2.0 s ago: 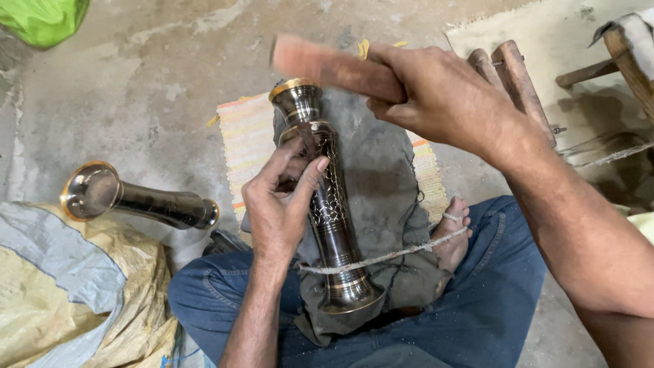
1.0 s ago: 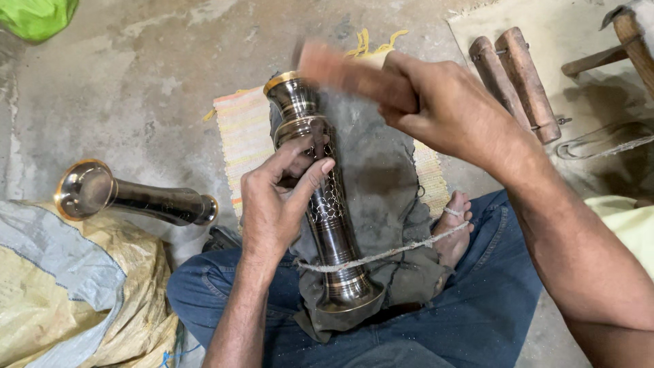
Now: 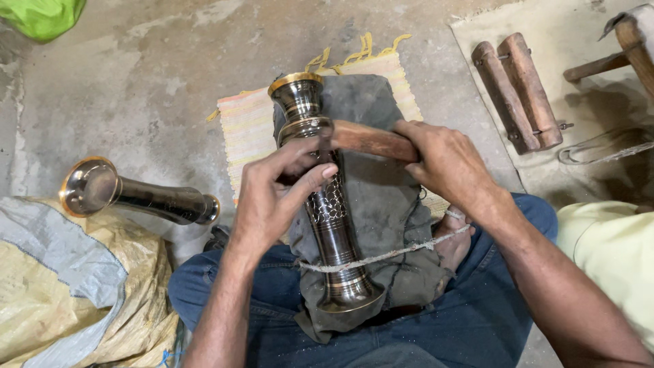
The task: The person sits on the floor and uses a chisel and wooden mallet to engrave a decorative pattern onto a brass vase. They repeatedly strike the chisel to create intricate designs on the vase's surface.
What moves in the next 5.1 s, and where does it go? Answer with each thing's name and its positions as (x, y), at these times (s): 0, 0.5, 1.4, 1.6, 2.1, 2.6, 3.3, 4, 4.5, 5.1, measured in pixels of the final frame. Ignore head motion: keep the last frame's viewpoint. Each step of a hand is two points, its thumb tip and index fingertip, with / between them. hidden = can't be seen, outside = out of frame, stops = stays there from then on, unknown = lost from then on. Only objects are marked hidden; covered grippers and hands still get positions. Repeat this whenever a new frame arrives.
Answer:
wooden mallet stick: (393, 145) (422, 158) (334, 78) (299, 88) (284, 113) (293, 90) (389, 95) (425, 127) (336, 96) (277, 107)
small metal chisel: (326, 151) (350, 174) (286, 165) (274, 173) (277, 180) (278, 173) (309, 151) (331, 155) (287, 161) (273, 186)
left hand: (330, 171)/(321, 137) (346, 193)/(357, 165) (301, 171)/(286, 152) (291, 180)/(274, 167) (295, 181)/(276, 173) (298, 180)/(279, 169) (314, 167)/(303, 137) (332, 175)/(332, 144) (297, 175)/(284, 152) (287, 187)/(271, 189)
right hand: (410, 162)/(398, 136) (424, 154)/(427, 141) (348, 90)/(340, 63) (314, 88)/(298, 71) (284, 107)/(262, 90) (291, 92)/(290, 72) (402, 115)/(400, 82) (431, 136)/(437, 119) (352, 100)/(335, 78) (288, 101)/(274, 92)

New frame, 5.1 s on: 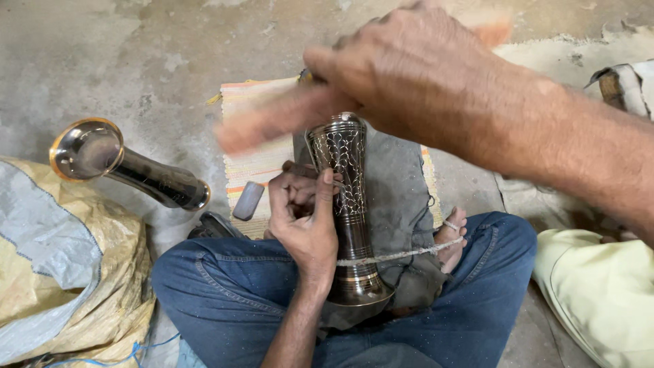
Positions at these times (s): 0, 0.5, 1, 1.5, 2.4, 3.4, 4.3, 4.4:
wooden mallet stick: (347, 90) (349, 97) (395, 71) (413, 84) (494, 130) (366, 48) (329, 80) (343, 91)
small metal chisel: (309, 172) (309, 170) (320, 153) (334, 148) (382, 159) (311, 140) (306, 158) (313, 162)
left hand: (325, 174)/(305, 174) (329, 169)/(312, 175) (335, 162)/(317, 156) (348, 160)/(329, 141) (375, 179)/(391, 155) (326, 151)/(312, 136) (323, 160)/(306, 167) (325, 162)/(303, 157)
right hand: (361, 86)/(348, 75) (351, 83)/(333, 71) (401, 75)/(395, 46) (410, 80)/(416, 54) (454, 132)/(479, 122) (382, 61)/(378, 38) (332, 73)/(321, 53) (365, 73)/(338, 58)

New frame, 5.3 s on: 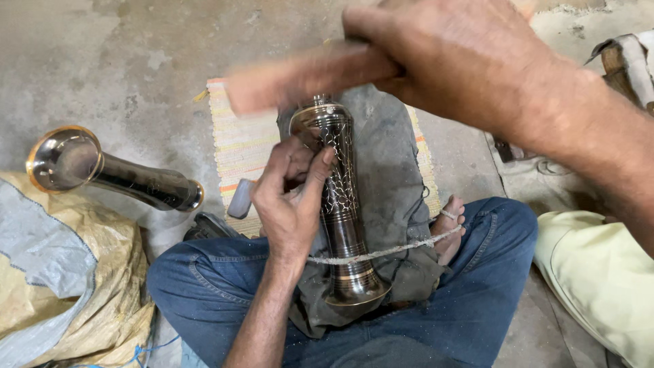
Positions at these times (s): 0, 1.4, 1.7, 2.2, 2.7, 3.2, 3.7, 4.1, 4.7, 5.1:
wooden mallet stick: (368, 61) (417, 75) (397, 47) (357, 64) (354, 85) (395, 71) (389, 54) (397, 48) (392, 80) (336, 108)
small metal chisel: (313, 144) (342, 131) (317, 123) (295, 154) (299, 153) (312, 136) (317, 126) (336, 121) (340, 133) (276, 173)
left hand: (327, 158)/(309, 139) (345, 144)/(335, 116) (329, 144)/(312, 115) (312, 155)/(293, 159) (318, 156)/(299, 154) (326, 145)/(305, 123) (335, 146)/(314, 131) (344, 145)/(327, 122) (339, 150)/(325, 126) (290, 176)/(281, 163)
right hand: (376, 71)/(384, 46) (428, 91)/(434, 60) (410, 78)/(411, 39) (364, 64)/(365, 44) (363, 70)/(358, 49) (402, 73)/(403, 46) (400, 76)/(404, 43) (409, 83)/(417, 58) (392, 107)/(398, 70) (324, 160)/(350, 98)

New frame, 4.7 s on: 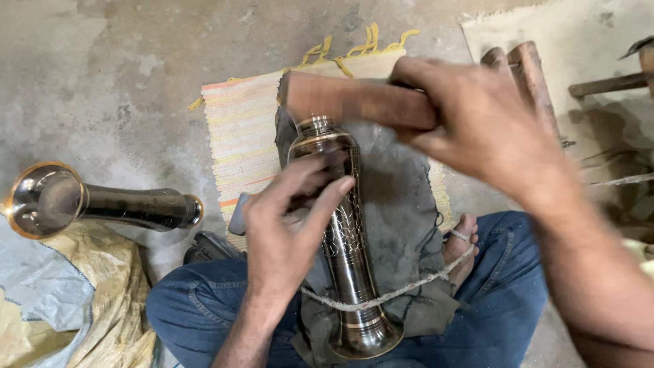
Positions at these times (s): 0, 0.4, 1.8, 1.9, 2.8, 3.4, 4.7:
wooden mallet stick: (393, 105) (333, 132) (375, 112) (400, 121) (452, 175) (531, 180) (407, 121)
small metal chisel: (336, 169) (270, 208) (307, 175) (318, 175) (367, 184) (374, 202) (316, 171)
left hand: (335, 188)/(320, 161) (285, 211)/(274, 197) (324, 193)/(303, 166) (331, 193)/(314, 163) (364, 206)/(365, 167) (359, 223)/(382, 191) (327, 193)/(314, 165)
right hand: (393, 136)/(400, 93) (321, 190)/(348, 119) (388, 115)/(387, 83) (406, 115)/(406, 89) (464, 195)/(478, 173) (471, 186)/(499, 177) (419, 136)/(417, 100)

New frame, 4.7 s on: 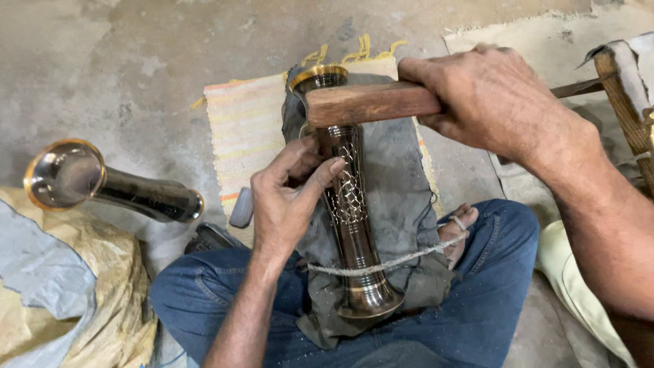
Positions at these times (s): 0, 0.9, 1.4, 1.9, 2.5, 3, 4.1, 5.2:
wooden mallet stick: (409, 100) (400, 67) (442, 138) (450, 149) (429, 120) (388, 87) (436, 138) (460, 142)
small metal chisel: (325, 148) (326, 139) (360, 154) (362, 168) (333, 145) (303, 146) (352, 158) (351, 154)
left hand: (336, 167)/(323, 144) (337, 158)/(325, 130) (359, 172)/(359, 140) (358, 186)/(370, 155) (334, 169)/(329, 136) (320, 160)/(307, 140) (351, 174)/(354, 139) (343, 171)/(349, 139)
right hand: (419, 113)/(418, 80) (422, 93)/(423, 64) (453, 140)/(467, 135) (461, 154)/(474, 132) (435, 130)/(441, 102) (403, 94)/(402, 67) (448, 144)/(460, 131) (458, 139)/(474, 125)

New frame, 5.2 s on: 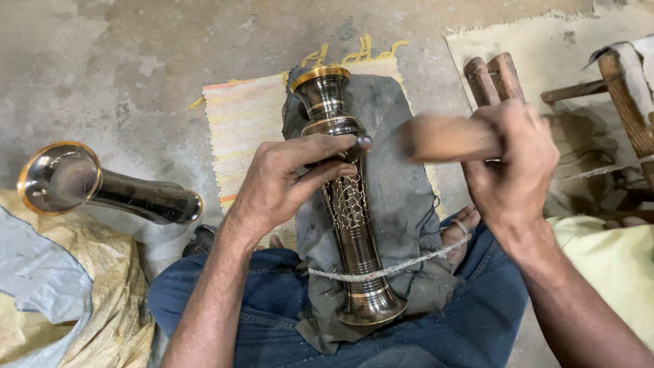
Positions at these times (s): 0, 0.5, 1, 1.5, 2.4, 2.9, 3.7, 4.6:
wooden mallet stick: (465, 140) (407, 96) (352, 59) (358, 98) (390, 138) (447, 103) (466, 70) (437, 150)
small metal chisel: (355, 152) (321, 140) (297, 147) (258, 183) (367, 96) (391, 104) (386, 91) (400, 127)
black brass vase with engraved pattern: (346, 201) (346, 201) (346, 201) (354, 202) (362, 207) stops
left hand: (346, 169)/(352, 136) (324, 156)/(318, 134) (314, 156)/(300, 142) (265, 180)/(257, 170) (372, 121)/(361, 84) (394, 125)/(392, 91) (386, 118)/(380, 85) (395, 142)/(404, 108)
right hand: (463, 137)/(481, 123) (426, 108)/(429, 76) (371, 70)/(365, 43) (338, 153)/(357, 59) (369, 150)/(371, 106) (444, 121)/(459, 95) (446, 116)/(464, 97) (436, 163)/(452, 149)

